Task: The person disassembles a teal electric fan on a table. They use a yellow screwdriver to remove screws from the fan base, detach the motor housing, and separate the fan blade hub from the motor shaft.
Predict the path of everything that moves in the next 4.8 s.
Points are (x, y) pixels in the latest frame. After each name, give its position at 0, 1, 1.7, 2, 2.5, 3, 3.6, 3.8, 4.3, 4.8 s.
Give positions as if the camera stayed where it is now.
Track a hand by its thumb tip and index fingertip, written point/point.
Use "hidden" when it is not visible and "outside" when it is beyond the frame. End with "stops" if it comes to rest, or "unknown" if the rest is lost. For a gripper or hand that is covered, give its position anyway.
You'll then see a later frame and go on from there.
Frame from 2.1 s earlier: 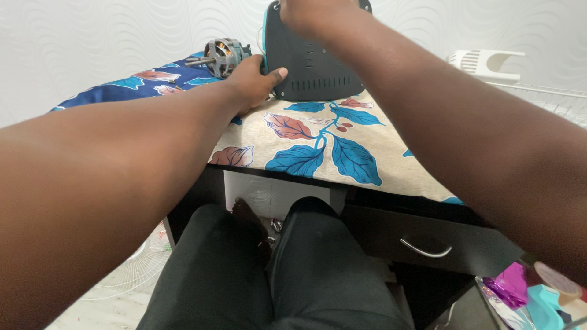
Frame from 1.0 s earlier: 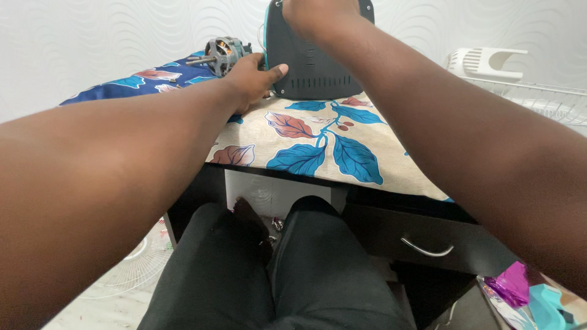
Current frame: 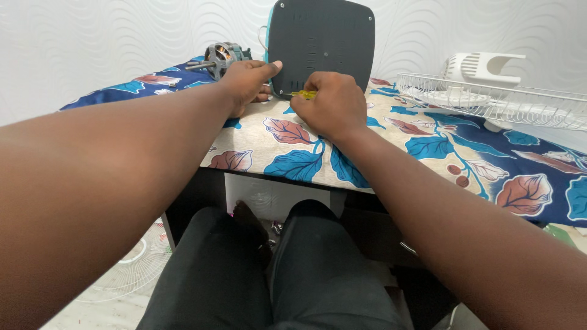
teal fan stand with dark base plate: (320, 46) (319, 47) (317, 52) (314, 51) stops
yellow screwdriver: (302, 94) (299, 95) (347, 88) (371, 91) (373, 91) (374, 90) (373, 90) (371, 90) (371, 91) (377, 88)
left hand: (279, 65)/(277, 74) (281, 66)/(273, 76) (276, 66)/(268, 75) (274, 66)/(268, 77) (269, 66)/(262, 73) (269, 64)/(266, 75) (278, 68)/(269, 81) (276, 70)/(269, 84) (280, 69)/(271, 83) (278, 71)/(266, 78)
right hand: (297, 98)/(307, 91) (292, 100)/(302, 94) (332, 91)/(344, 87) (361, 95)/(374, 91) (368, 95)/(378, 92) (366, 98)/(377, 92) (367, 99)/(372, 89) (363, 95)/(371, 88) (364, 92)/(378, 97) (368, 88)/(379, 90)

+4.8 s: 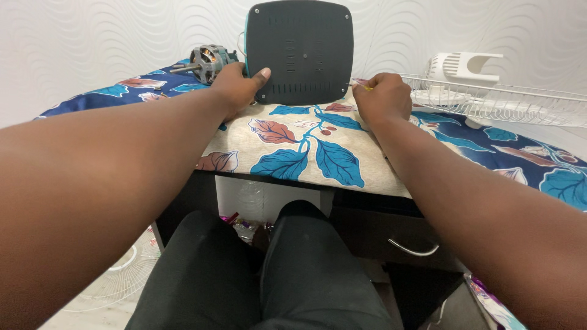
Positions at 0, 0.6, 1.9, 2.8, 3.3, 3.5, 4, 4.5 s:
teal fan stand with dark base plate: (299, 52) (298, 53) (298, 53) (299, 53) (302, 52) (304, 53) (310, 52) (314, 54)
yellow screwdriver: (365, 87) (370, 50) (360, 15) (364, 11) (343, 54) (337, 58) (330, 54) (329, 54)
left hand: (268, 72)/(255, 79) (267, 72)/(256, 81) (268, 71)/(257, 78) (267, 74)/(259, 82) (276, 82)/(260, 76) (277, 85)/(260, 77) (294, 93)/(277, 65) (291, 102)/(298, 64)
right hand: (356, 88)/(367, 89) (361, 52)/(372, 53) (359, 14)/(374, 18) (367, 10)/(373, 17) (351, 51)/(348, 74) (345, 54)/(338, 78) (301, 72)/(331, 72) (303, 94)/(339, 61)

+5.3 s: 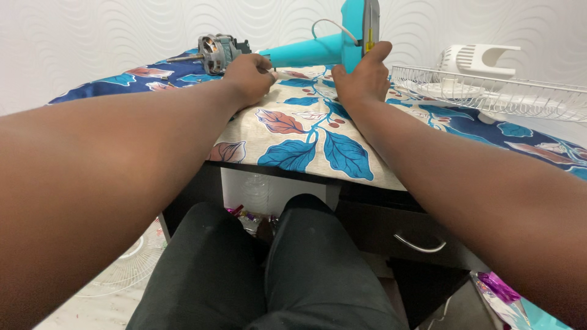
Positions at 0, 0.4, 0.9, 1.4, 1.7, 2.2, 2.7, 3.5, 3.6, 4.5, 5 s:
teal fan stand with dark base plate: (338, 48) (361, 28) (333, 39) (334, 39) (333, 39) (337, 42) (335, 39) (337, 40) (336, 39) (339, 43) (340, 45)
yellow screwdriver: (370, 40) (408, 41) (387, 42) (387, 46) (384, 46) (389, 49) (387, 48) (389, 48) (388, 48) (401, 48) (403, 51)
left hand: (276, 76)/(269, 68) (267, 62)/(258, 57) (207, 23)/(233, 43) (202, 19)/(224, 37) (201, 16)/(229, 35) (211, 19)/(232, 34) (209, 18)/(228, 37) (218, 18)/(243, 47) (223, 22)/(250, 45) (254, 55)/(254, 63) (252, 55)/(247, 57)
right hand: (339, 68)/(374, 51) (361, 57)/(403, 52) (342, 58)/(378, 49) (343, 62)/(380, 53) (342, 62)/(376, 55) (344, 65)/(379, 59) (343, 64)/(375, 61) (342, 64)/(376, 61) (342, 64)/(376, 62) (355, 65)/(389, 59) (354, 70)/(392, 63)

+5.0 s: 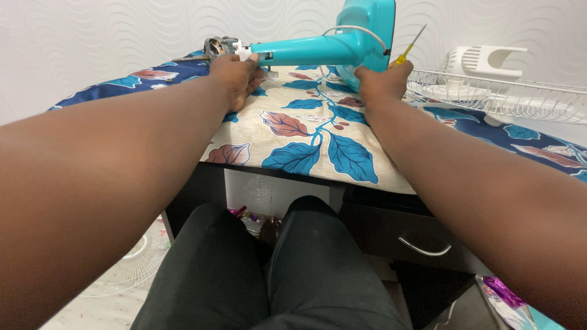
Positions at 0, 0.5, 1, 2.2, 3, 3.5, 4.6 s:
yellow screwdriver: (406, 52) (408, 52) (406, 48) (408, 51) (405, 50) (404, 44) (377, 37)
left hand: (254, 57)/(250, 59) (258, 54)/(243, 45) (257, 63)/(240, 39) (259, 66)/(238, 38) (251, 70)/(225, 27) (261, 69)/(241, 49) (272, 88)/(265, 79)
right hand: (357, 71)/(395, 64) (358, 75)/(397, 64) (359, 71)/(395, 61) (359, 69)/(396, 63) (356, 65)/(393, 62) (364, 57)/(397, 55) (360, 48)/(379, 46)

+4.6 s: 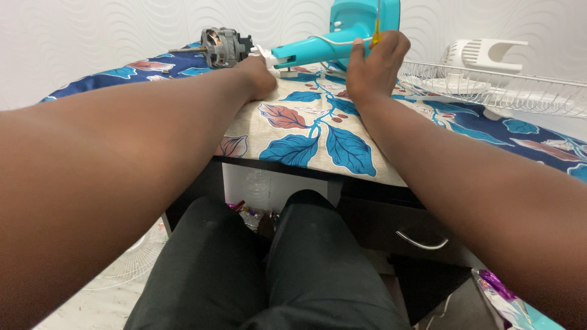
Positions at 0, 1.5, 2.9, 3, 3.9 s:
teal fan stand with dark base plate: (341, 42) (356, 41) (351, 43) stops
yellow screwdriver: (377, 29) (295, 43) (291, 46) (292, 45) (271, 26)
gray metal fan motor: (223, 48) (223, 48) (214, 45) (212, 45) (207, 34)
left hand: (271, 82)/(263, 72) (258, 65)/(254, 62) (206, 47)/(200, 57) (206, 45)/(204, 58) (197, 27)/(202, 42)
right hand: (359, 41)/(379, 38) (282, 67)/(300, 62) (285, 68)/(297, 65) (285, 67)/(297, 62) (242, 51)/(261, 27)

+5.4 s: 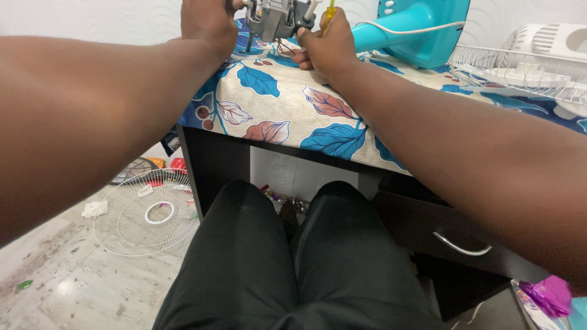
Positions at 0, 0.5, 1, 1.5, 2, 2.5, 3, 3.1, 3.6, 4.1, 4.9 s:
teal fan stand with dark base plate: (401, 27) (401, 27) (401, 27) (401, 27) (401, 27) (401, 27) (401, 27) (401, 27) (404, 25) (406, 20) (371, 18)
yellow screwdriver: (329, 13) (326, 12) (323, 12) (322, 9) (316, 12) (320, 14) (328, 15) (332, 17) (390, 23) (401, 28) (343, 42)
gray metal fan motor: (274, 18) (271, 18) (273, 18) (266, 25) (264, 28) (267, 28) (267, 29) (269, 30) (271, 29) (265, 27) (279, 28)
left hand: (234, 1)/(235, 5) (231, 2)/(233, 1) (233, 3)/(231, 2) (230, 3)/(231, 2) (230, 5)/outside outside/(220, 4) outside/(221, 0) outside/(227, 1) (253, 13)/(238, 12) (244, 9)/(231, 20) (264, 25)/(261, 19)
right hand: (300, 30)/(321, 21) (300, 32)/(319, 22) (297, 36)/(314, 23) (297, 31)/(320, 20) (285, 40)/(312, 32) (295, 29)/(317, 31) (302, 26)/(321, 36) (303, 28)/(322, 35) (357, 29)/(362, 33) (363, 17)/(369, 27) (346, 18)/(340, 34)

